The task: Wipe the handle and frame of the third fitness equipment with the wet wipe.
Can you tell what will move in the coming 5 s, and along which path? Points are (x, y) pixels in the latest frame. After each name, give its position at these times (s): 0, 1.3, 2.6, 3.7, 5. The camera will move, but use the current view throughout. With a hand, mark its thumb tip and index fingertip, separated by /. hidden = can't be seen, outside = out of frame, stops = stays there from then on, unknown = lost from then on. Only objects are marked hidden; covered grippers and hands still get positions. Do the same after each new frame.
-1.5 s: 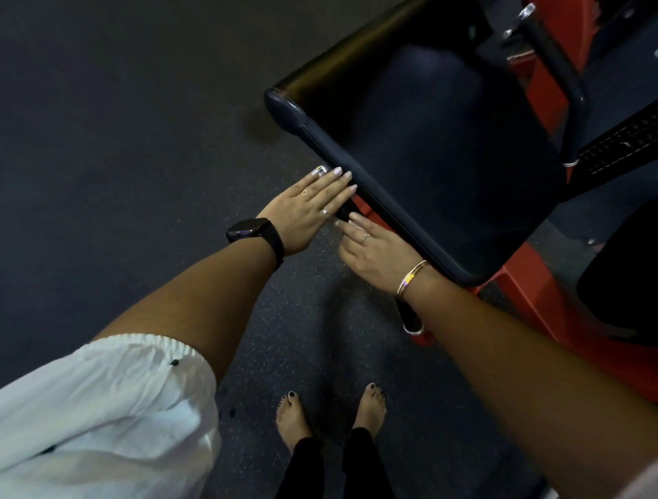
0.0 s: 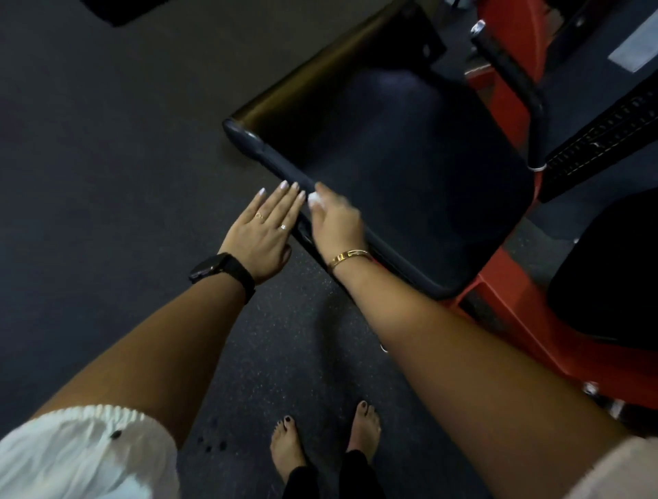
white wet wipe: (314, 200) (396, 330) outside outside (510, 39)
left hand: (287, 239)/(297, 193) (347, 306)/(374, 272) outside outside (492, 24)/(497, 13)
right hand: (319, 202)/(317, 187) (394, 354)/(396, 316) unknown

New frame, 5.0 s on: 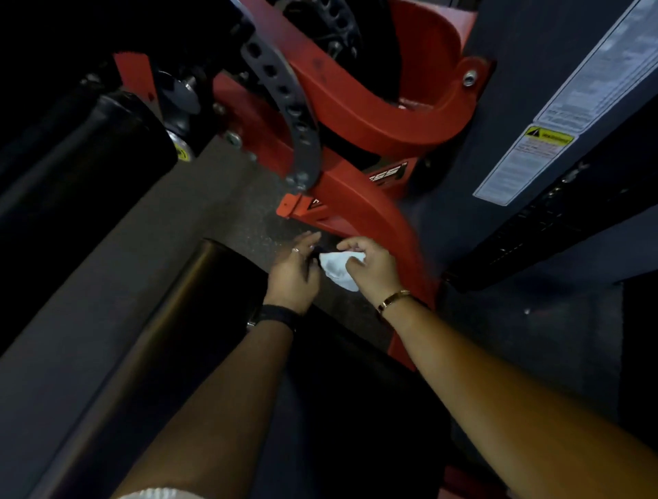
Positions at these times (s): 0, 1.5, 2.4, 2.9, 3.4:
white wet wipe: (340, 269) (340, 270) (368, 285) (369, 291) (370, 297)
left hand: (311, 262)/(317, 237) (310, 276)/(298, 235) (310, 278)/(302, 234) unknown
right hand: (353, 265)/(341, 252) (352, 262)/(336, 256) (385, 284)/(363, 273) unknown

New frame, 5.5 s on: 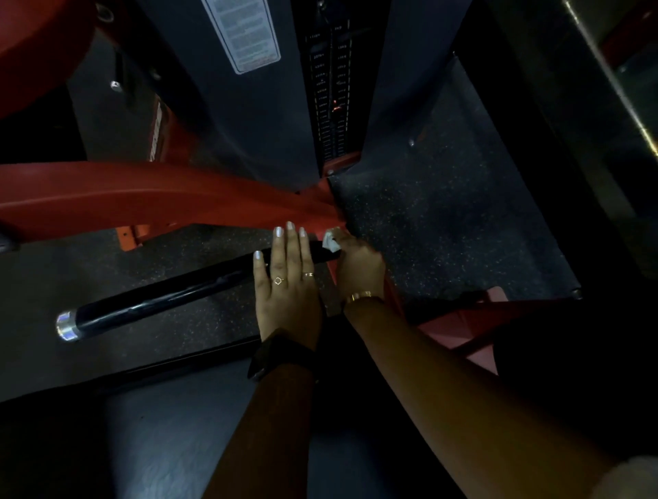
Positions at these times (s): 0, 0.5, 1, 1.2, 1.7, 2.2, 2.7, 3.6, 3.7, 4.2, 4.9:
white wet wipe: hidden (300, 262) (192, 284) (170, 294) (170, 278) (158, 285) (47, 320) (98, 304) (98, 311) (173, 288) (221, 252)

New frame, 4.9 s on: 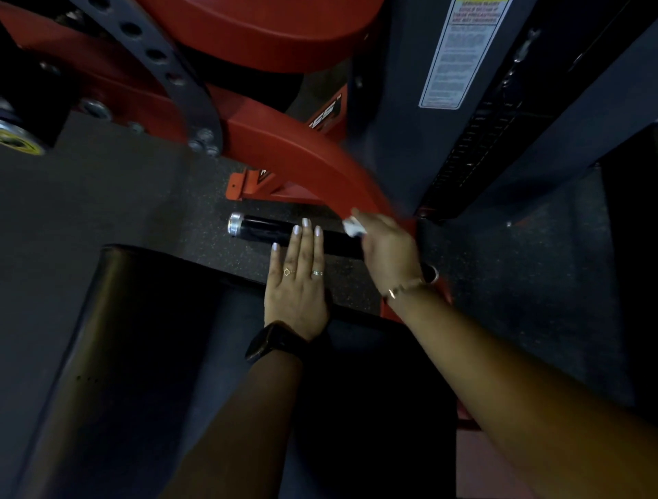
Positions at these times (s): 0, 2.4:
white wet wipe: (354, 226) (406, 272)
left hand: (316, 281)/(306, 227) (363, 286)/(365, 240)
right hand: (367, 231)/(354, 215) (415, 295)/(414, 301)

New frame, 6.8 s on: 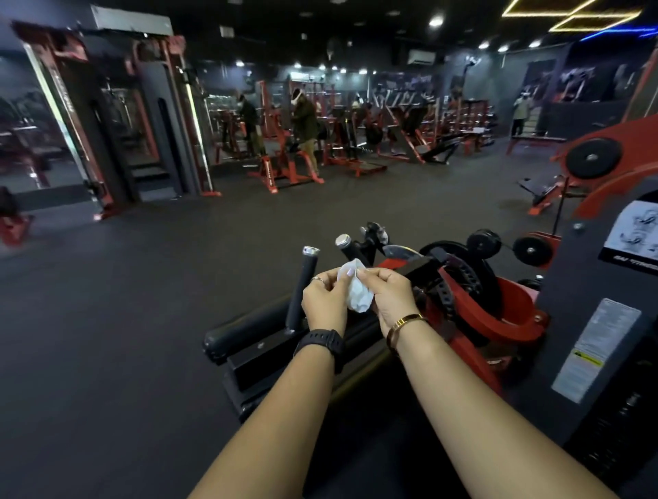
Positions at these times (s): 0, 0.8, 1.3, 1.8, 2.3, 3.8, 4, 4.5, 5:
white wet wipe: (356, 286) (320, 243) (313, 245) (303, 276) (300, 259) (290, 304) (307, 274) (287, 318) (277, 302)
left hand: (353, 266)/(350, 272) (294, 280)/(296, 265) (284, 269)/(300, 264) (273, 249)/(304, 260) (270, 254)/(307, 262) (273, 270)/(302, 276) (275, 272)/(303, 278) (273, 275)/(303, 284) (270, 275)/(302, 287)

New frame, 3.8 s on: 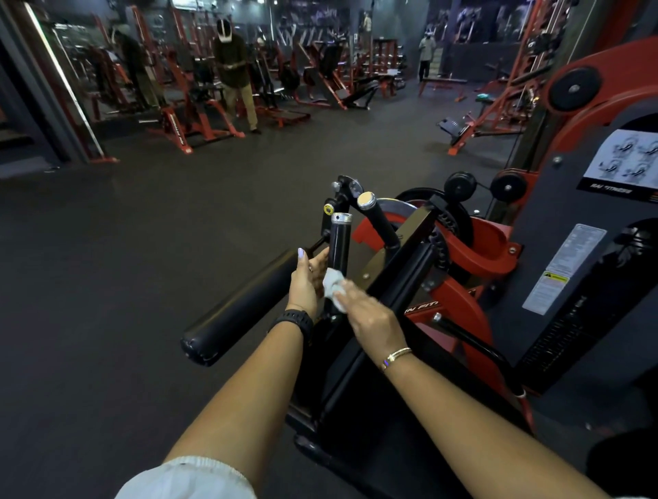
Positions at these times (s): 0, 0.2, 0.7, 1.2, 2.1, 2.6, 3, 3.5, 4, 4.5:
white wet wipe: (334, 287) (344, 247) (331, 304) (317, 288) (331, 284) (335, 219) (335, 206) (331, 227) (331, 239) (341, 228)
left hand: (299, 249)/(332, 251) (303, 251)/(333, 252) (299, 256)/(333, 260) (295, 256)/(332, 263) (295, 234)/(336, 248) (299, 214)/(338, 223) (334, 217)/(344, 215) (326, 230)/(356, 213) (329, 230)/(367, 224) (330, 218)/(365, 219)
right hand: (352, 298)/(335, 289) (359, 266)/(347, 243) (350, 314)/(336, 301) (333, 301)/(322, 294) (334, 301)/(323, 305) (344, 223)/(335, 211) (342, 223)/(339, 210) (336, 250)/(328, 233) (330, 255)/(327, 247) (325, 237)/(329, 232)

